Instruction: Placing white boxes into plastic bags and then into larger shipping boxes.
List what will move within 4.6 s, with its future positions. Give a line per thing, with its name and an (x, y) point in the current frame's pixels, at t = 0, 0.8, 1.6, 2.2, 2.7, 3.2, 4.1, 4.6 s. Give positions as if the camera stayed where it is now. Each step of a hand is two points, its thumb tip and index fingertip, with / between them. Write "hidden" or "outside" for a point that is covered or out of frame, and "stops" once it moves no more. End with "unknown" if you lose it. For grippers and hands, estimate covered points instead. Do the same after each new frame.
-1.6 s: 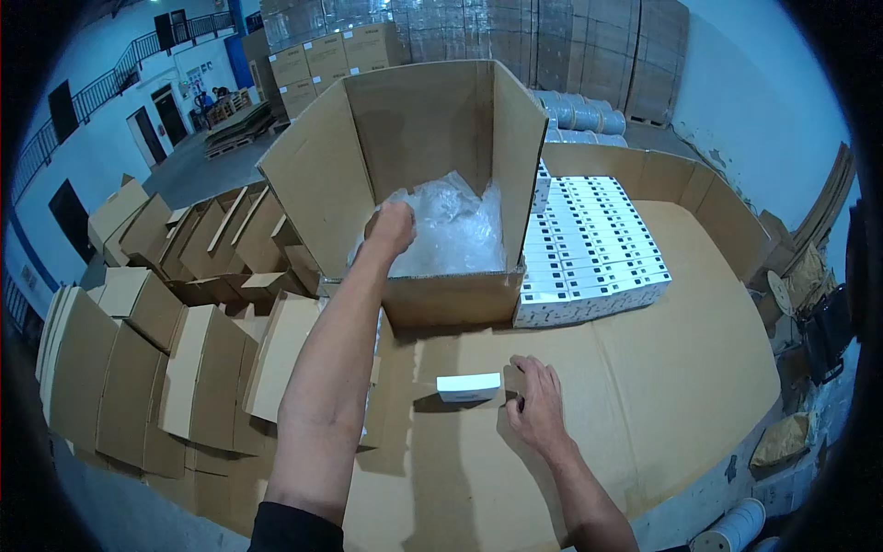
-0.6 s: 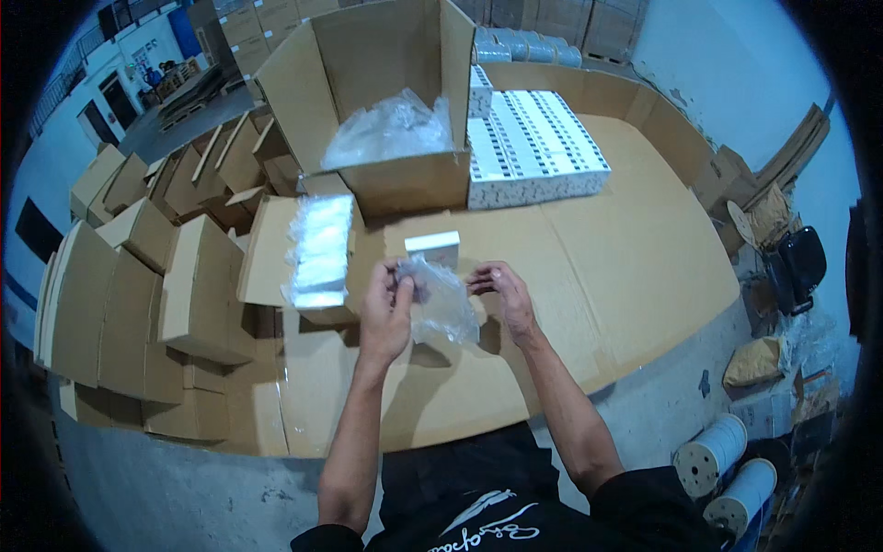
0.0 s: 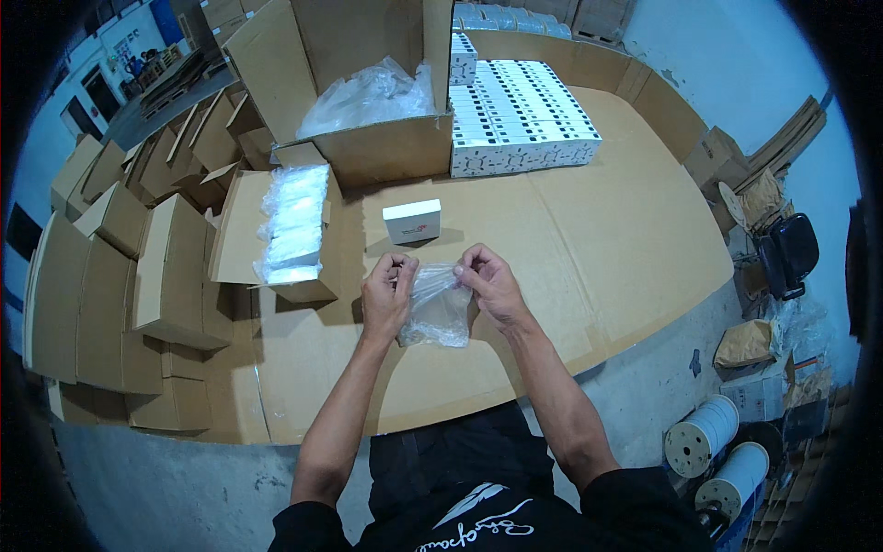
clear plastic bag: (437, 304) (433, 278) (437, 276) (418, 278) (422, 288) (424, 293) (418, 283) (412, 282)
left hand: (412, 263)/(410, 267) (421, 304)/(386, 270) (402, 320)/(409, 298) (391, 272)/(400, 275) (388, 265)/(393, 271) (401, 272)/(394, 264) (428, 295)/(393, 260) (428, 293)/(392, 258)
right hand: (452, 272)/(457, 270) (463, 262)/(455, 273) (466, 259)/(460, 269) (457, 277)/(462, 244) (446, 272)/(445, 282) (440, 247)/(438, 226) (423, 255)/(421, 247) (421, 270)/(407, 252)

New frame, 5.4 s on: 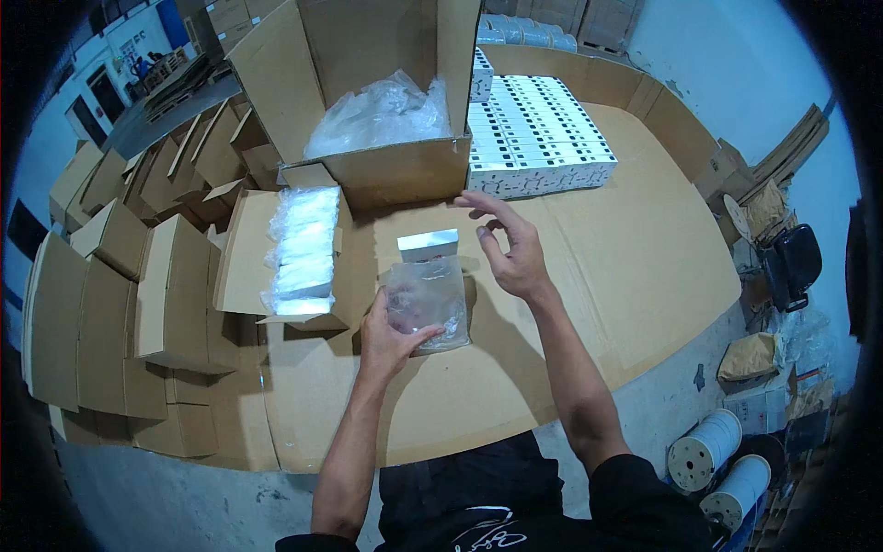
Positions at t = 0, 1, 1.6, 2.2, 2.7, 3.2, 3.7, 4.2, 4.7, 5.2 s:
clear plastic bag: (429, 304) (423, 305) (418, 310) (427, 320) (426, 317) (425, 288) (425, 271) (425, 261) (434, 271) (428, 273)
small white box with logo: (428, 247) (439, 224) (438, 251) (427, 282) (418, 304) (419, 279) (425, 277) (428, 265) (434, 274) (429, 275)
left hand: (444, 333)/(409, 291) (438, 332)/(406, 290) (426, 320)/(397, 288) (412, 301)/(402, 287) (404, 280)/(399, 275) (383, 255)/(391, 247) (381, 251)/(396, 244) (419, 262)/(405, 239) (410, 262)/(406, 266) (402, 255)/(393, 273)
right hand: (478, 242)/(461, 196) (471, 236)/(477, 228) (471, 245)/(475, 238) (450, 259)/(454, 252) (439, 269)/(435, 265) (446, 259)/(444, 257) (453, 252)/(453, 236) (446, 264)/(450, 229) (457, 254)/(454, 255) (454, 262)/(447, 248)

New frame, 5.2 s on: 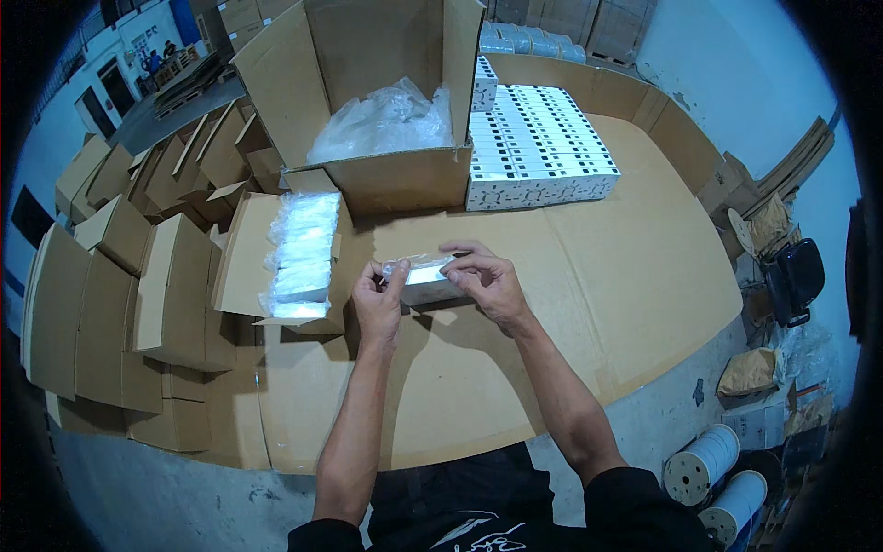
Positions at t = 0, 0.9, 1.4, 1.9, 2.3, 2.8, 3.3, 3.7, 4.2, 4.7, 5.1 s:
clear plastic bag: (428, 280) (431, 284) (402, 235) (317, 265) (295, 286) (291, 289) (304, 299) hidden hidden hidden hidden
small white box with logo: (429, 283) (431, 284) (404, 234) (320, 266) (297, 286) (293, 289) (306, 300) hidden hidden hidden hidden
small brown cardboard carton: (298, 262) (298, 262) (298, 262) (298, 262) (298, 262) (298, 262) (298, 262) (307, 261) (331, 275) (411, 311) (409, 299)
left hand: (402, 261)/(393, 279) (433, 284)/(426, 267) (414, 390)/(385, 349) (414, 392)/(389, 355) (412, 393)/(387, 354) (414, 390)/(392, 356) (411, 390)/(389, 356) (363, 326)/(279, 321) (350, 334)/(298, 307) (365, 348)/(322, 297) (366, 336)/(362, 301)
right hand: (454, 271)/(447, 257) (457, 278)/(447, 261) (441, 243)/(436, 223) (360, 279)/(354, 255) (338, 289)/(300, 273) (330, 319)/(298, 280) (329, 339)/(300, 291) (475, 281)/(469, 230) (506, 340)/(510, 298) (488, 320)/(497, 289) (481, 300)/(476, 284)

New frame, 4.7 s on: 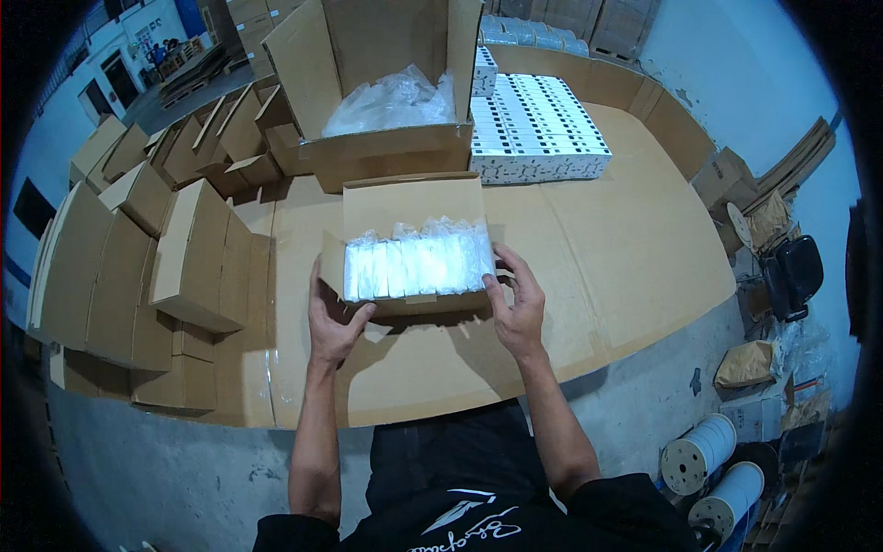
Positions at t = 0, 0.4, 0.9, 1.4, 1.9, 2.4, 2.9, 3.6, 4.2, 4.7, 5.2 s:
left hand: (371, 304)/(333, 256) (372, 293)/(370, 259) (372, 257)/(333, 203) (363, 257)/(317, 209) (364, 288)/(361, 268) (364, 287)/(359, 270) (364, 288)/(358, 271) (374, 293)/(365, 276) (407, 290)/(398, 280) (391, 287)/(385, 275) (394, 294)/(370, 260)
right hand: (486, 278)/(495, 250) (480, 260)/(475, 244) (445, 304)/(436, 281) (451, 311)/(437, 286) (460, 319)/(442, 291) (479, 286)/(479, 261) (484, 273)/(489, 261) (460, 287)/(462, 276) (437, 287)/(436, 279) (473, 273)/(474, 270) (517, 250)/(519, 229)

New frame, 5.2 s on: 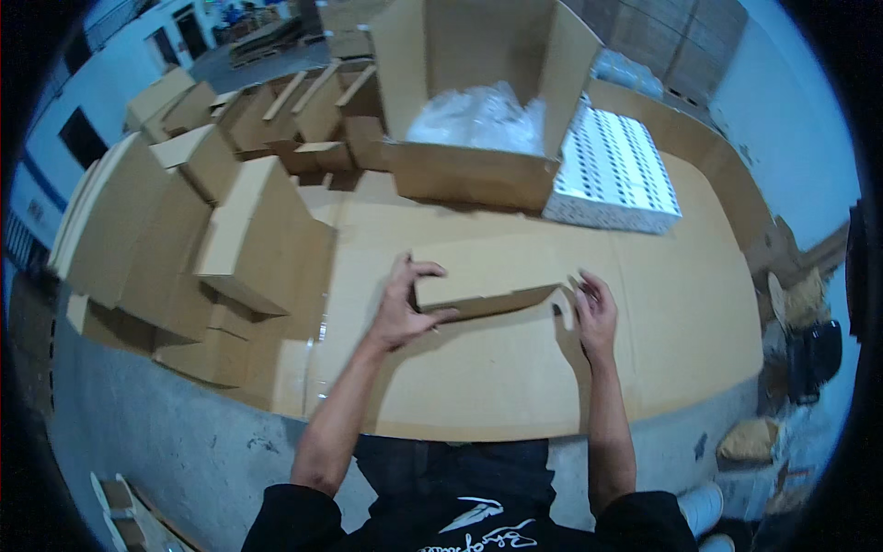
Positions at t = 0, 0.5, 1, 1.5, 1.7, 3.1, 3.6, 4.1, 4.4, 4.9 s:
small brown cardboard carton: (488, 276) (330, 207) (207, 198) (214, 194) (211, 191) (222, 192) stops
small brown cardboard carton: (363, 115) (363, 115) (363, 115) (363, 115) (363, 115) (350, 229) (385, 225) (386, 217) stops
left hand: (455, 313)/(440, 275) (321, 277)/(267, 253) (212, 234)/(168, 233) (220, 224)/(168, 223) (216, 224)/(160, 225) (363, 302)/(373, 288) (386, 316)/(399, 301) (413, 309)/(410, 283) (486, 328)/(490, 308) (475, 294)/(478, 279)
right hand: (579, 293)/(585, 273) (582, 288)/(582, 276) (582, 284)/(583, 274) (582, 287)/(581, 280) (583, 291)/(581, 283) (581, 294)/(580, 285) (575, 297)/(573, 287) (574, 299)/(573, 289) (572, 283)/(570, 272) (585, 126)/(593, 107)

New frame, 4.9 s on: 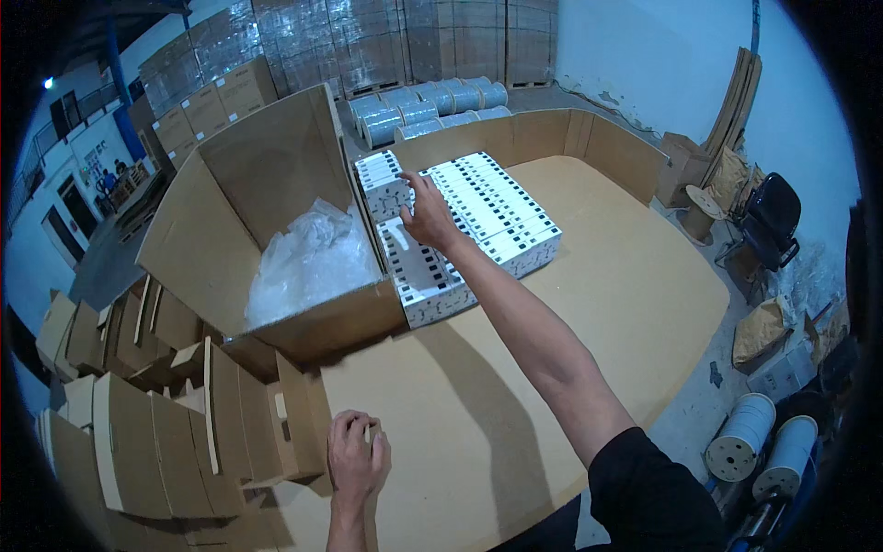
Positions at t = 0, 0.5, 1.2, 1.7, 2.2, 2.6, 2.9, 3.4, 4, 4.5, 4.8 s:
small white box with logo: (388, 197) (384, 209) (399, 386) (377, 384) (378, 396) (369, 402) stops
clear plastic bag: hidden hidden hidden hidden hidden hidden hidden hidden (233, 217) (373, 438) (373, 437)
left hand: (375, 440)/(369, 427) (370, 436)/(365, 425) (351, 400)/(356, 389) (366, 406)/(346, 384) (371, 416)/(349, 389) (334, 407)/(324, 388) (291, 257)/(283, 249) (274, 241)/(268, 248) (219, 220)/(224, 220) (354, 460)/(350, 453) (372, 457)/(371, 449)
right hand: (399, 207)/(397, 182) (397, 209)/(393, 187) (418, 385)/(411, 366) (407, 392)/(406, 376) (410, 397)/(411, 374) (442, 392)/(429, 363) (442, 394)/(430, 365) (438, 400)/(428, 369) (435, 392)/(431, 371) (405, 439)/(399, 449) (395, 447)/(398, 443)

